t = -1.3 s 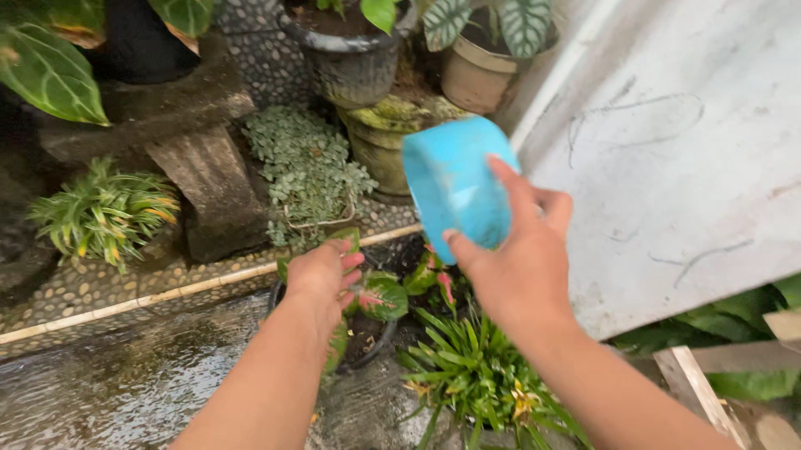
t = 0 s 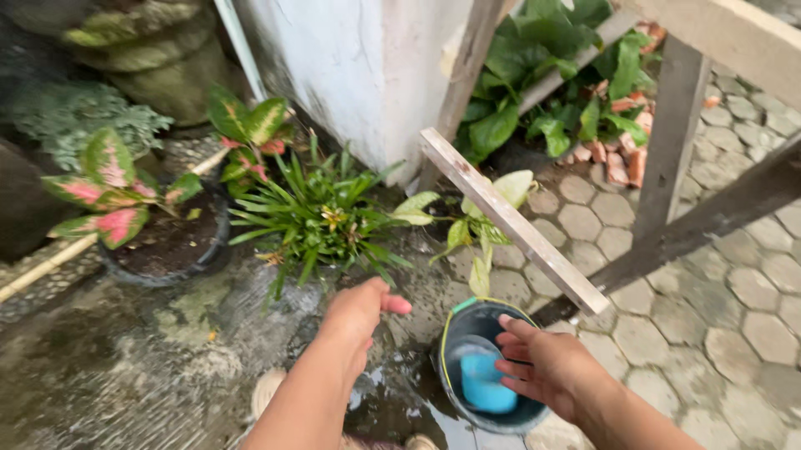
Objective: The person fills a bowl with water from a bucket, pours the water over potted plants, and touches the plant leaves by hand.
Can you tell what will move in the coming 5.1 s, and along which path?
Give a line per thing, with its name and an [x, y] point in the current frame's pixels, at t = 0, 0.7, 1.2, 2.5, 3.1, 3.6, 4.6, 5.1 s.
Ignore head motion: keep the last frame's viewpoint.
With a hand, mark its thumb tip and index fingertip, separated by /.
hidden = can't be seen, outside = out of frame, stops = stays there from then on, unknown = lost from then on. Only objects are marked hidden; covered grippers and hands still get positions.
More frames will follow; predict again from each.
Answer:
left hand: [383, 283]/[403, 307] [107, 383]/[135, 399] outside outside outside outside outside outside
right hand: [504, 323]/[507, 341] [256, 283]/[273, 303] outside outside outside outside outside outside

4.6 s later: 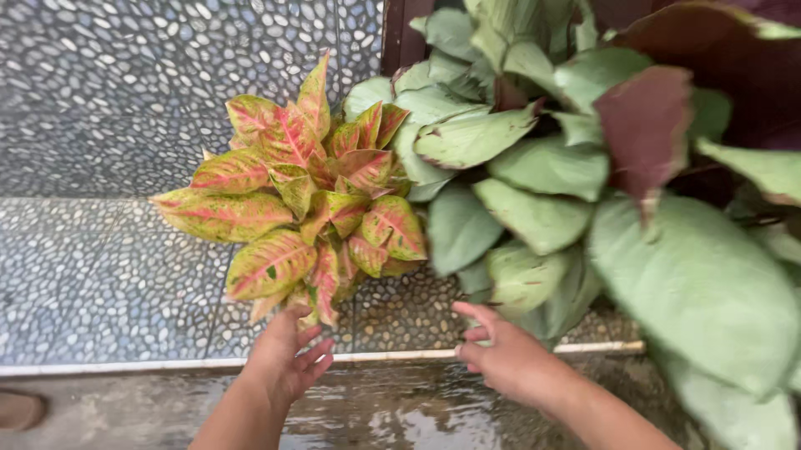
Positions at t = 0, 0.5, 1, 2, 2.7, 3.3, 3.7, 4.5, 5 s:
left hand: [304, 307]/[305, 312] [276, 303]/[262, 291] [366, 343]/[374, 303] [368, 271]/[359, 222] [342, 235]/[356, 210] [351, 270]/[359, 228] [341, 239]/[352, 218] [338, 265]/[327, 225] [373, 341]/[368, 311]
right hand: [457, 352]/[458, 308] [337, 376]/[365, 347] [398, 372]/[417, 351] [397, 314]/[408, 289] [364, 304]/[361, 273] [386, 273]/[381, 246] [389, 281]/[389, 254] [404, 298]/[405, 272] [425, 342]/[444, 311]

